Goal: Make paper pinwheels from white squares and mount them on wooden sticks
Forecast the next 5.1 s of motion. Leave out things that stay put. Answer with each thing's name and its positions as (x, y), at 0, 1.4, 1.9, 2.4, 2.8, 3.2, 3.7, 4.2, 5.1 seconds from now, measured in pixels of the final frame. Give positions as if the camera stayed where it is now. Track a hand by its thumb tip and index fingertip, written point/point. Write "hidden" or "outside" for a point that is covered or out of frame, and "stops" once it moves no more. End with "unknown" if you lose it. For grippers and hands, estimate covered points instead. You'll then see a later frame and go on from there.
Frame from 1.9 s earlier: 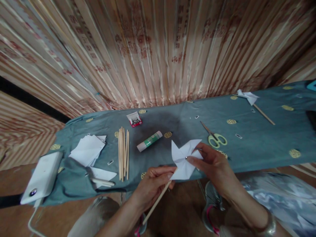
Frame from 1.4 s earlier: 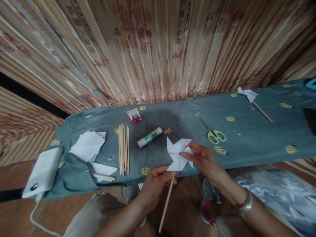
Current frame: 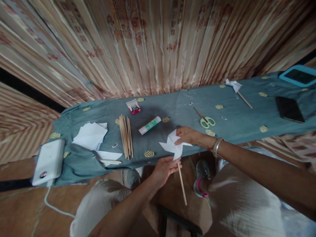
white paper pinwheel on a wooden stick: (175, 147) (175, 148) (175, 148) (175, 148) (174, 146) (174, 135) (160, 117) (160, 112) (172, 114)
left hand: (181, 161)/(180, 160) (183, 159)/(182, 159) (183, 158)/(182, 160) (183, 158)/(182, 160) (182, 157)/(181, 158) (180, 147)/(179, 149) (167, 126)/(166, 128) (167, 123)/(166, 124) (175, 130)/(174, 128)
right hand: (174, 146)/(176, 140) (174, 145)/(175, 140) (174, 145)/(175, 141) (174, 145)/(175, 142) (171, 145)/(173, 141) (177, 122)/(177, 129) (173, 132)/(172, 139) (165, 134)/(168, 140) (185, 109)/(183, 113)

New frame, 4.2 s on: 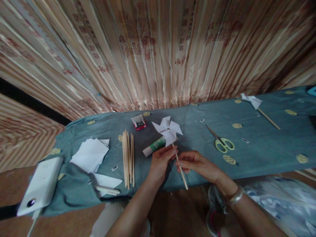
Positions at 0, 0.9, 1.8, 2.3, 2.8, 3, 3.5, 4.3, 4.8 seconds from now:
white paper pinwheel on a wooden stick: (169, 133) (184, 135) stops
left hand: (178, 149)/(176, 147) (188, 156)/(185, 153) stops
right hand: (176, 163)/(178, 169) (200, 132)/(198, 135) (194, 140)/(194, 144) (200, 133)/(195, 131) (195, 137)/(192, 136) (195, 139)/(194, 140) (191, 143)/(188, 145) (190, 146)/(187, 148) (205, 131)/(204, 128)

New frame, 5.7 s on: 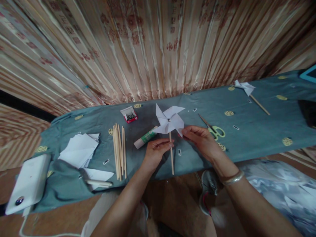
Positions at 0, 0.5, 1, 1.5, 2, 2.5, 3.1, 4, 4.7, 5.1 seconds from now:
right hand: (182, 132)/(182, 136) (175, 137)/(178, 142) (186, 128)/(186, 137) (192, 123)/(193, 125) (186, 129)/(187, 133) (177, 136)/(178, 140) (190, 126)/(192, 133) (191, 127)/(192, 129) (181, 136)/(183, 140) (176, 138)/(180, 144)

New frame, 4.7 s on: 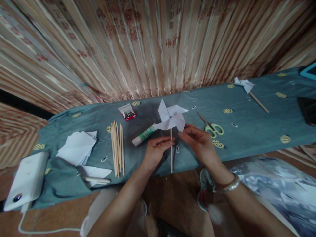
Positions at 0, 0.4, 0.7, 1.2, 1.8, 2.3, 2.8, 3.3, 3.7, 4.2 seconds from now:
right hand: (179, 134)/(180, 137) (173, 135)/(177, 142) (180, 130)/(179, 137) (190, 119)/(188, 120) (185, 123)/(184, 120) (189, 124)/(189, 127) (183, 132)/(184, 136) (174, 138)/(176, 142) (172, 143)/(173, 145) (175, 144)/(176, 145)

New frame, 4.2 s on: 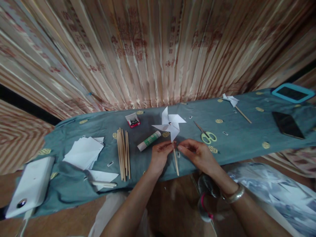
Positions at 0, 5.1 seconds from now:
white paper pinwheel on a wooden stick: (170, 127) (229, 103)
left hand: (177, 144)/(176, 142) (119, 183)/(114, 189)
right hand: (178, 148)/(178, 149) (173, 158)/(171, 156)

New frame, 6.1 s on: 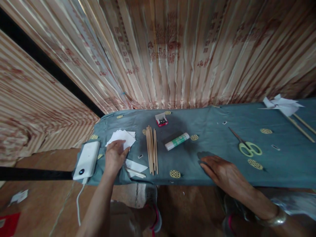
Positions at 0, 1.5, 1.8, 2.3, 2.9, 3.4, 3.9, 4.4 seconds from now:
white paper square: (122, 138) (132, 142) (182, 153) (208, 159) (211, 164) (208, 158) (207, 157) (207, 156)
left hand: (128, 146)/(126, 142) (131, 144)/(128, 143) (171, 148)/(165, 148) (206, 157)/(198, 153) (198, 172)/(210, 166) (204, 162)/(205, 160) (201, 159)/(201, 151) (214, 179)/(215, 163)
right hand: (202, 164)/(200, 163) (205, 166)/(201, 165) (215, 167)/(210, 156) (222, 180)/(214, 170) (226, 175)/(217, 172) (220, 163)/(216, 164) (217, 157)/(215, 159) (216, 156)/(216, 158)

